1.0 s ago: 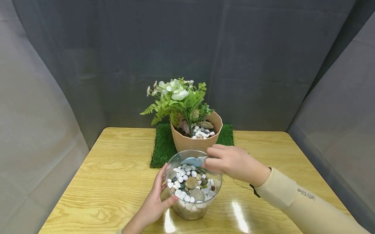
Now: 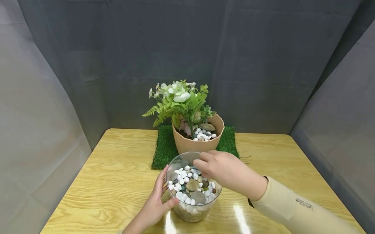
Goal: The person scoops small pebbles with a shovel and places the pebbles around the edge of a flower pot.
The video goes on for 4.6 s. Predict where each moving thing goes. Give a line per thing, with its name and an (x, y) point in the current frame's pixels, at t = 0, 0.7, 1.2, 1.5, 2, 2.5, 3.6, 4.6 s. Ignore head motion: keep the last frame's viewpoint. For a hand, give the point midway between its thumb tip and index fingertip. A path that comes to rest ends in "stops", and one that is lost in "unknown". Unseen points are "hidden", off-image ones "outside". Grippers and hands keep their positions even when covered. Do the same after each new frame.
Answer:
small light blue shovel: (202, 166) (206, 165) (208, 165) (209, 164) (210, 166) stops
right hand: (209, 166) (212, 154) (218, 153) (220, 153) (221, 157) (221, 154) (228, 154) (233, 155)

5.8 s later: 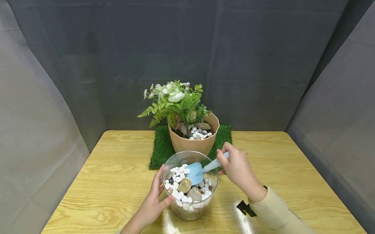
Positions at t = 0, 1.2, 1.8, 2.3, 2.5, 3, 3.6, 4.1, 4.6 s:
small light blue shovel: (203, 170) (203, 170) (201, 172) (199, 173) (199, 172) (199, 174) stops
right hand: (224, 153) (225, 155) (225, 157) (223, 160) (222, 160) (223, 160) stops

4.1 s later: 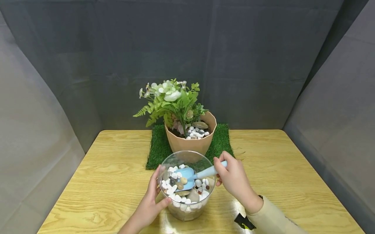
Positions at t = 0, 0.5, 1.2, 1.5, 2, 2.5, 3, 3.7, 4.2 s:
small light blue shovel: (196, 175) (196, 177) (195, 178) (195, 179) (195, 178) (195, 176) (194, 180) (196, 179) (205, 165)
scoopful of small pebbles: (178, 180) (176, 181) (174, 183) (174, 183) (174, 183) (174, 180) (172, 186) (173, 185) (182, 168)
right hand: (221, 162) (220, 162) (221, 164) (222, 165) (221, 164) (222, 162) (221, 163) (224, 161) (234, 150)

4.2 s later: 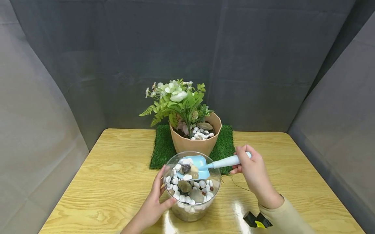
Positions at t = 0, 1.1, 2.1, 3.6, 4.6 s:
small light blue shovel: (210, 166) (230, 128) (233, 120) (236, 119) (234, 118)
scoopful of small pebbles: (187, 169) (209, 126) (214, 119) (220, 119) (215, 119)
right hand: (240, 152) (260, 120) (260, 113) (263, 112) (261, 111)

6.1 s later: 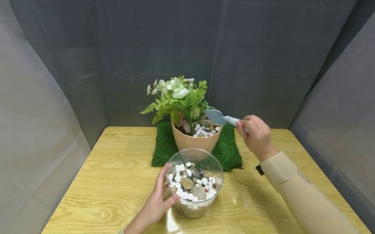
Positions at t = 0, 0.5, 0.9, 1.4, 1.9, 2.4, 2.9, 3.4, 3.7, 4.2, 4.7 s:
small light blue shovel: (224, 119) (219, 137) (214, 163) (213, 169) (214, 172) (214, 173) (217, 167) (213, 170) hidden hidden hidden
right hand: (244, 123) (250, 131) (239, 152) (233, 161) (236, 170) (236, 167) (241, 160) (225, 159) (216, 168) (211, 167) (210, 167)

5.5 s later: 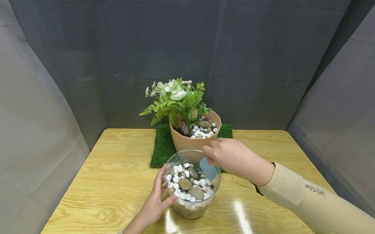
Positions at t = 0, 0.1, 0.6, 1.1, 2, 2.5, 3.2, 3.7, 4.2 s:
small light blue shovel: (209, 166) (209, 166) (211, 175) (207, 169) stops
right hand: (218, 154) (218, 154) (213, 159) (210, 158) (212, 152) (213, 154) (220, 152) (217, 149) (213, 152)

